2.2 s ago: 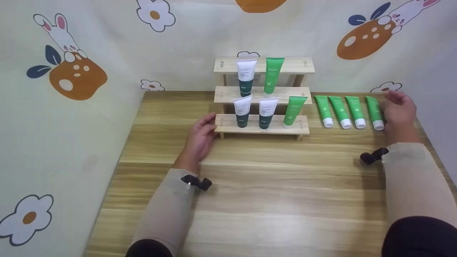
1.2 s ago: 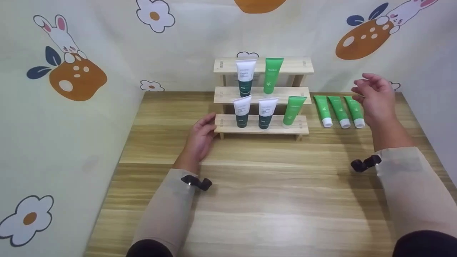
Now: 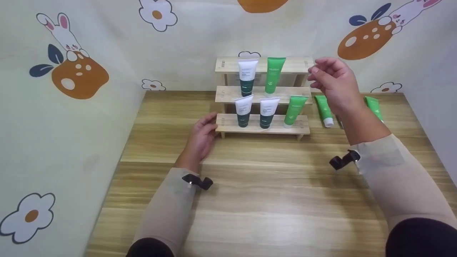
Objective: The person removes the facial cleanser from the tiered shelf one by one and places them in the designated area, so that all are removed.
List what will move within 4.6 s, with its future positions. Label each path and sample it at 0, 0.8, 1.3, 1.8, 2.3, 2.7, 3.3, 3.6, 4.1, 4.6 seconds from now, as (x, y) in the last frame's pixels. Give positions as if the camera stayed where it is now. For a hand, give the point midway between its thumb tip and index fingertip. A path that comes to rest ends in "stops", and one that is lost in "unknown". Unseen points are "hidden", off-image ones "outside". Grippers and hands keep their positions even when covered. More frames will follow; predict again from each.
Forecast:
green cleanser tube: (273, 75) (273, 75) (274, 75) (288, 75) (312, 82) (319, 92) (323, 113) (322, 120) (321, 132) (321, 143)
right hand: (310, 68) (289, 62) (279, 64) (294, 63) (317, 62) (325, 73) (328, 98) (327, 104) (323, 114) (322, 123)

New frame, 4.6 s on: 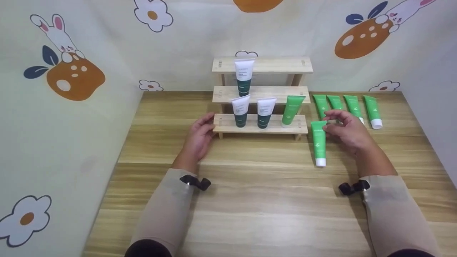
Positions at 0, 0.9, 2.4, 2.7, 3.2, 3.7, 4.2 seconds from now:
right hand: (320, 122) (316, 129) (316, 103) (308, 90) (290, 69) (264, 62) (249, 65)

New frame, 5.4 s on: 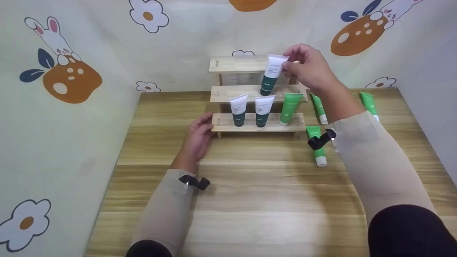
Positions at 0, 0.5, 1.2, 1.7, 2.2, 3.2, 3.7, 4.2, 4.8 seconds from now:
white and dark green cleanser tube: (272, 75) (289, 76) (318, 79) (332, 94) (340, 110) (338, 133) (338, 139) (336, 143) (336, 143)
right hand: (279, 62) (300, 63) (328, 63) (342, 76) (348, 92) (342, 114) (339, 120) (335, 124) (338, 125)

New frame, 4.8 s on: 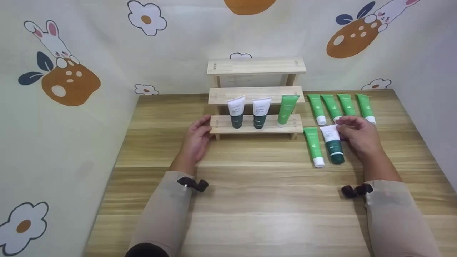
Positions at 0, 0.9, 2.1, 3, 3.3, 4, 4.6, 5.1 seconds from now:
green cleanser tube: (286, 110) (286, 110) (286, 110) (286, 111) (289, 112) (319, 113) (348, 118) (354, 126)
right hand: (335, 126) (338, 121) (314, 107) (294, 101) (297, 101) (327, 97) (357, 101) (362, 108)

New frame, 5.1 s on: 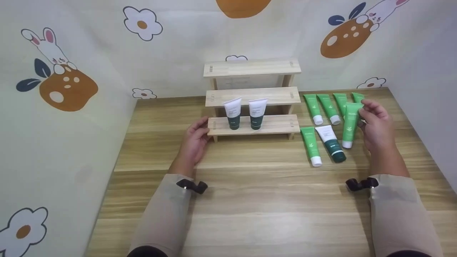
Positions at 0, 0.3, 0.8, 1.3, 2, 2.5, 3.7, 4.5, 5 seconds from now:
green cleanser tube: (351, 124) (351, 128) (352, 137) (351, 142) (350, 142) (351, 142) hidden (351, 143) (351, 143)
right hand: (357, 107) (356, 109) (354, 115) (351, 119) (349, 121) (348, 121) (328, 110) (288, 109) (268, 107)

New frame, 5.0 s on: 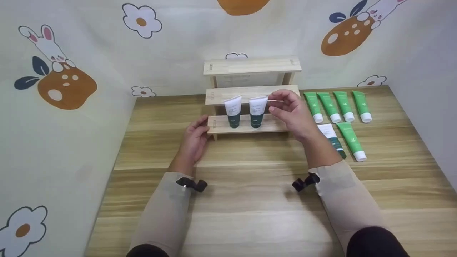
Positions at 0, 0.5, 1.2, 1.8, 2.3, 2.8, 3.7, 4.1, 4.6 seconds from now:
white and dark green cleanser tube: (257, 112) (257, 113) (278, 111) (306, 109) (340, 114) (366, 116) (375, 131) (373, 137) (369, 138)
right hand: (268, 105) (263, 104) (284, 100) (314, 98) (347, 99) (374, 100) (379, 112) (378, 116) (373, 118)

